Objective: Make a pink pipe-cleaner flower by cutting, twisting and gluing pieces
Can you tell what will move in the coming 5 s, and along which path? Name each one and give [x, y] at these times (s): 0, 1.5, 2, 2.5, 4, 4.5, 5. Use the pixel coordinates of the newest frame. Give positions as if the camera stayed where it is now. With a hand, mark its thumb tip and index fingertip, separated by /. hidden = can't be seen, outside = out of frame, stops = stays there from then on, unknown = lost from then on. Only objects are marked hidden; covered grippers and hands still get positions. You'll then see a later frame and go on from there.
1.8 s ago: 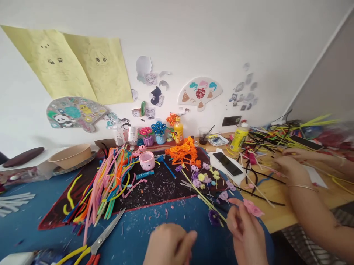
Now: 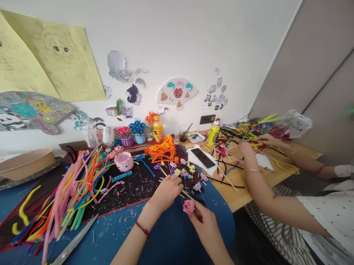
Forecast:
pink pipe-cleaner flower: [189, 207] [168, 194] [172, 184] [164, 187] [155, 174] [154, 174] [151, 174]
red and yellow handled scissors: [67, 251] hidden hidden [108, 217] hidden [126, 234] [126, 232]
short pale green pipe cleaner: [185, 194] [148, 194] [144, 187] [131, 196] [131, 191] stops
right hand: [187, 210]/[183, 207] [151, 199]/[150, 208] [148, 190]/[148, 192] [137, 199]/[138, 202] [135, 194]/[143, 197] [136, 196]/[147, 197] [135, 194]/[146, 194]

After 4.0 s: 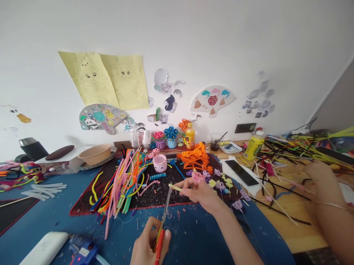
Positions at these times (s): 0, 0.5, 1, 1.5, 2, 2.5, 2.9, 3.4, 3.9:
pink pipe-cleaner flower: [197, 177] [196, 176] [191, 176] [187, 176] [191, 173] stops
red and yellow handled scissors: hidden [165, 228] [164, 226] [163, 217] [164, 220] [165, 222] stops
right hand: [180, 191]/[186, 196] [181, 194]/[189, 197] [178, 192]/[186, 195] [178, 191]/[180, 195] [179, 185]/[185, 188] stops

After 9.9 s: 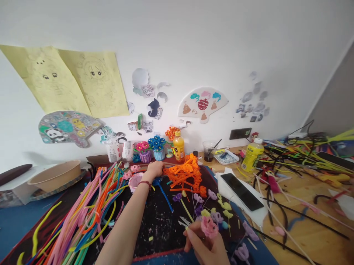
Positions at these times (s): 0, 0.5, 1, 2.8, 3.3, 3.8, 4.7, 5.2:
pink pipe-cleaner flower: [209, 227] [205, 225] [167, 222] [172, 197] [171, 198] stops
short pale green pipe cleaner: [184, 222] [182, 224] [152, 230] hidden hidden hidden hidden hidden
left hand: [166, 171]/[164, 166] [163, 170]/[161, 164] [135, 226]/[144, 221] unknown
right hand: [188, 227]/[186, 235] [183, 227]/[181, 233] [151, 232]/[157, 244] [170, 204]/[173, 208] [170, 205]/[175, 212] [172, 206]/[175, 213] unknown

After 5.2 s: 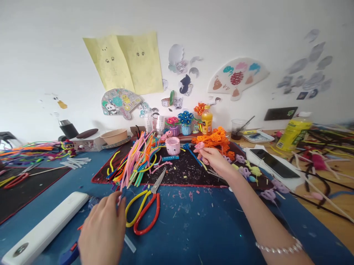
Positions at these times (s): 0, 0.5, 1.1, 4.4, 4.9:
pink pipe-cleaner flower: [199, 148] [191, 151] [185, 155] [167, 181] [167, 181]
blue hot glue gun: [80, 234] [89, 226] [96, 218] hidden hidden
right hand: [197, 150]/[195, 153] [191, 154]/[188, 160] [184, 159]/[181, 165] [170, 184]/[174, 196] [169, 184]/[174, 196]

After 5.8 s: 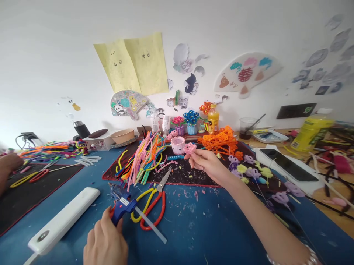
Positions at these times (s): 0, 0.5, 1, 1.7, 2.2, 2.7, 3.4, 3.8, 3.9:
pink pipe-cleaner flower: [190, 149] [191, 149] [201, 139] [201, 141] [203, 141] [199, 148] [203, 146] [191, 171] [190, 174]
tiny pale green pipe-cleaner snippet: hidden hidden hidden hidden [197, 157] [195, 162] [191, 164] [187, 168] [187, 170]
left hand: [120, 217]/[112, 209] [119, 221]/[108, 209] [197, 192]/[202, 192] [188, 173]/[192, 174] [200, 158]/[199, 165] [191, 160]/[194, 169] [190, 166]/[189, 167] [186, 171]/[183, 172] [185, 172]/[182, 174]
right hand: [190, 154]/[185, 160] [191, 153]/[187, 159] [202, 144]/[196, 150] [203, 145]/[197, 152] [201, 147]/[197, 156] [196, 159]/[199, 165] [198, 158]/[198, 166] [195, 184]/[191, 182] [195, 180]/[190, 184]

